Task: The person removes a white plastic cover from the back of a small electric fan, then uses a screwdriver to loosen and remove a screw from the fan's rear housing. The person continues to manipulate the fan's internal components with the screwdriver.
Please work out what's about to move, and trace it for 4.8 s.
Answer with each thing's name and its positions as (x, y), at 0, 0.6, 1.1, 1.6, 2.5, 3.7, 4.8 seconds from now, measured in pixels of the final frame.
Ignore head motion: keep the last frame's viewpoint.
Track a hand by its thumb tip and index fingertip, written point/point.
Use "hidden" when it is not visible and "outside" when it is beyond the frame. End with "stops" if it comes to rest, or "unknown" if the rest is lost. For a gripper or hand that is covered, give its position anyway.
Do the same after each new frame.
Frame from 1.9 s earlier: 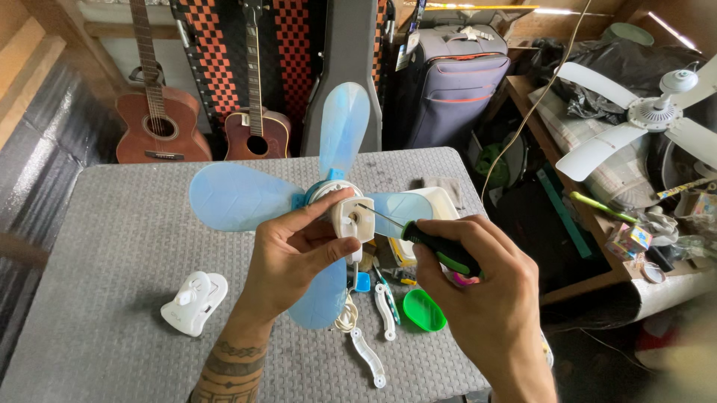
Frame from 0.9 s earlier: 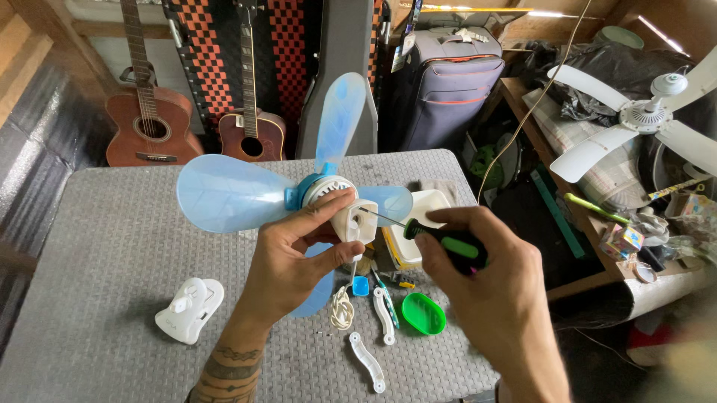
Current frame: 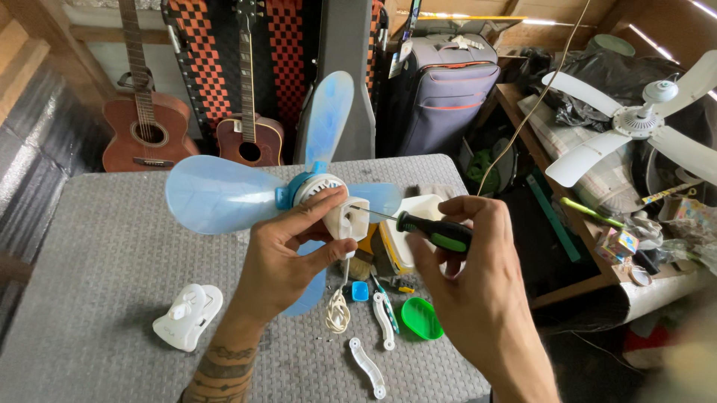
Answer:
small fan with blue blades: (320, 196) (316, 197) (317, 198) (318, 197) (318, 204) (314, 196) (340, 166)
green and black screwdriver: (423, 227) (416, 230) (412, 231) (407, 229) (406, 227) (403, 237) (414, 211)
left hand: (352, 245)/(344, 192) (348, 251)/(343, 199) (349, 252)/(344, 199) (349, 249)/(342, 198) (351, 253)/(343, 202) (349, 244)/(340, 197) (377, 210)/(366, 170)
right hand: (414, 238)/(450, 214) (414, 240)/(438, 209) (408, 246)/(437, 212) (403, 251)/(429, 220) (401, 235)/(424, 210) (394, 251)/(409, 225) (396, 217)/(416, 189)

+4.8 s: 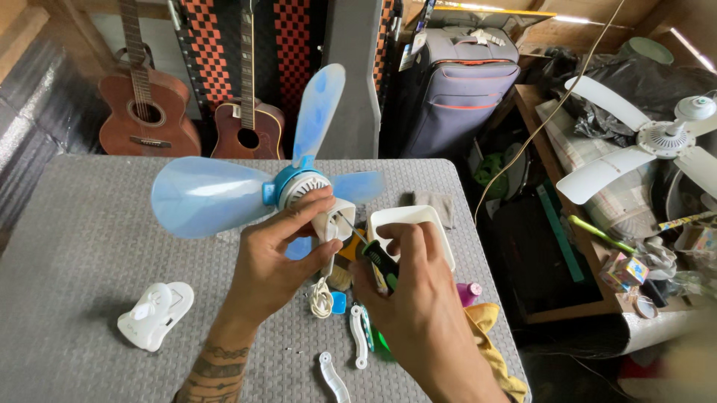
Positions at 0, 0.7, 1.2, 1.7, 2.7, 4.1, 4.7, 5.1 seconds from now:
small fan with blue blades: (303, 193) (307, 187) (311, 189) (296, 210) (234, 240) (209, 247) (242, 245) (258, 247)
green and black screwdriver: (376, 257) (382, 245) (386, 241) (385, 229) (361, 261) (324, 337) (352, 288) (311, 269)
left hand: (339, 246)/(333, 198) (335, 238)/(331, 192) (340, 243)/(339, 201) (307, 235)/(301, 194) (238, 267)/(229, 224) (218, 280)/(207, 233) (260, 281)/(244, 228) (286, 290)/(272, 230)
right hand: (354, 262)/(383, 230) (365, 251)/(383, 226) (370, 246)/(382, 235) (392, 225)/(388, 246) (346, 268)/(351, 267) (317, 344)/(325, 336) (319, 290)/(319, 283) (285, 280)/(287, 262)

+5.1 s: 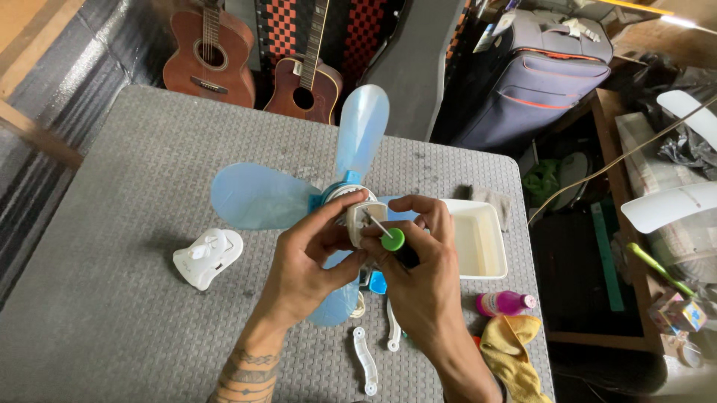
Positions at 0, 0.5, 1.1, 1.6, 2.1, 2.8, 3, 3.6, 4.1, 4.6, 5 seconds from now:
small fan with blue blades: (348, 208) (354, 201) (360, 205) (367, 206) (377, 212) (363, 194) (364, 196) (366, 197) (369, 196) (359, 187) (359, 186)
green and black screwdriver: (395, 242) (407, 237) (418, 231) (423, 229) (432, 228) (428, 258) (430, 259) (428, 259) (441, 262) stops
left hand: (369, 258)/(365, 194) (383, 256)/(377, 191) (385, 262)/(383, 199) (390, 263)/(388, 199) (393, 256)/(390, 194) (369, 224)/(363, 168) (370, 227)/(366, 171) (372, 228)/(366, 171) (379, 229)/(373, 171) (380, 232)/(374, 169) (381, 235)/(374, 169)
right hand: (366, 246)/(372, 229) (374, 243)/(380, 232) (380, 244)/(397, 225) (387, 241)/(391, 224) (388, 232)/(392, 214) (421, 267)/(427, 237) (420, 267)/(428, 237) (420, 266)/(426, 242) (433, 271)/(437, 243) (436, 280)/(444, 248) (434, 277)/(441, 247)

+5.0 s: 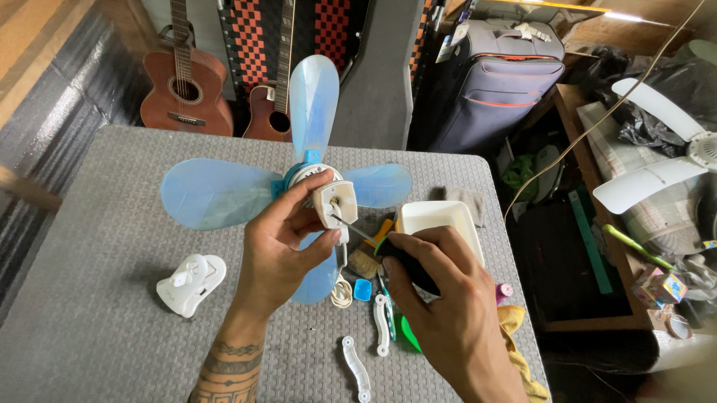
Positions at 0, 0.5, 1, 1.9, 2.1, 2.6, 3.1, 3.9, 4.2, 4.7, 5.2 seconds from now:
small fan with blue blades: (314, 190) (314, 190) (317, 191) (321, 191) (319, 189) (319, 192) (322, 191) (320, 186) (319, 182) (320, 180) (311, 175)
green and black screwdriver: (395, 254) (392, 254) (388, 255) (382, 255) (379, 257) (372, 251) (375, 254) (386, 250) (385, 263) (386, 260) (381, 263)
right hand: (390, 266)/(394, 236) (386, 266)/(390, 236) (375, 272)/(384, 238) (360, 276)/(384, 234) (370, 289)/(383, 242) (363, 285)/(384, 242) (364, 281)/(389, 248) (372, 266)/(407, 237) (369, 289)/(395, 248) stops

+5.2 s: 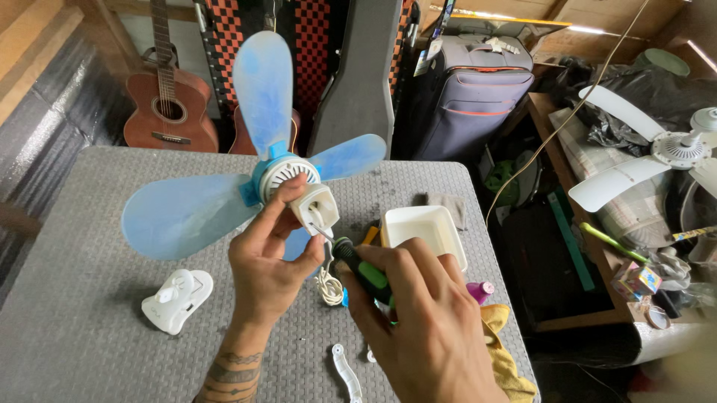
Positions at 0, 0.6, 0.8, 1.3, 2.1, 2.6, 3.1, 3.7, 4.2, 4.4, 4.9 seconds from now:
small fan with blue blades: (289, 185) (272, 178) (266, 176) (285, 183) (285, 186) (290, 189) (292, 196) (297, 218) (296, 223) (289, 225) (268, 242)
green and black screwdriver: (357, 264) (355, 266) (347, 262) (338, 264) (322, 269) (315, 268) (317, 251) (328, 272) (323, 288) (333, 287) (390, 259)
left hand: (323, 239)/(302, 185) (315, 236)/(298, 184) (309, 232)/(287, 177) (309, 236)/(292, 182) (308, 230)/(289, 175) (317, 240)/(298, 183) (312, 244)/(300, 191) (315, 268)/(309, 214) (318, 271)/(307, 220) (304, 270)/(293, 219) (250, 273)/(249, 227)
right hand: (346, 285)/(365, 251) (345, 282)/(372, 265) (319, 289)/(365, 235) (319, 273)/(346, 254) (314, 296)/(328, 255) (286, 294)/(324, 245) (305, 285)/(318, 247) (304, 287)/(336, 267) (302, 305)/(337, 281) (319, 293)/(362, 303) (396, 265)/(402, 257)

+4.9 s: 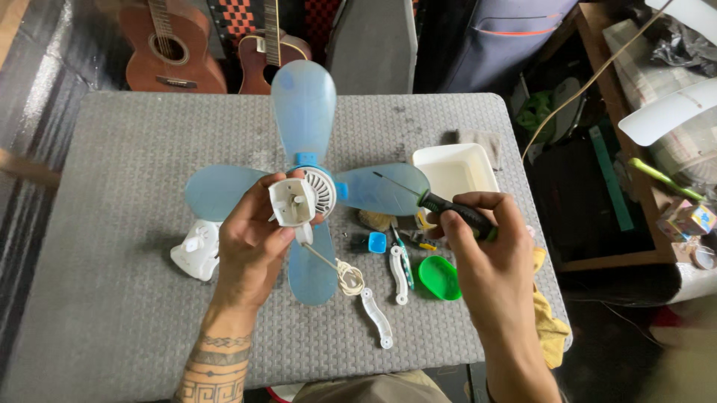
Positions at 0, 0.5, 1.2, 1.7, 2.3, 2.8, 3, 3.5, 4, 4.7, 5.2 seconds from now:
small fan with blue blades: (307, 193) (273, 211) (251, 232) (227, 228) (243, 219) (287, 208) (299, 210) (317, 215) (308, 215) (286, 206) (286, 206)
green and black screwdriver: (441, 207) (408, 222) (359, 271) (337, 286) (381, 259) (373, 239) (383, 239) (395, 250) (408, 253) (388, 271) (386, 264)
left hand: (292, 226)/(285, 176) (253, 232)/(252, 186) (250, 253)/(245, 215) (244, 255)/(228, 211) (266, 256)/(246, 207) (321, 251)/(298, 193) (339, 254)/(317, 195) (359, 262)/(339, 203) (343, 246)/(319, 199) (335, 244)/(311, 201) (337, 246)/(314, 204)
right hand: (449, 214)/(455, 205) (414, 241)/(409, 225) (354, 273)/(360, 275) (336, 292)/(338, 283) (366, 265)/(372, 270) (346, 241)/(353, 233) (356, 239)/(364, 226) (373, 242)/(384, 228) (395, 263)/(410, 233) (375, 282)/(388, 250) (371, 273)/(385, 235)

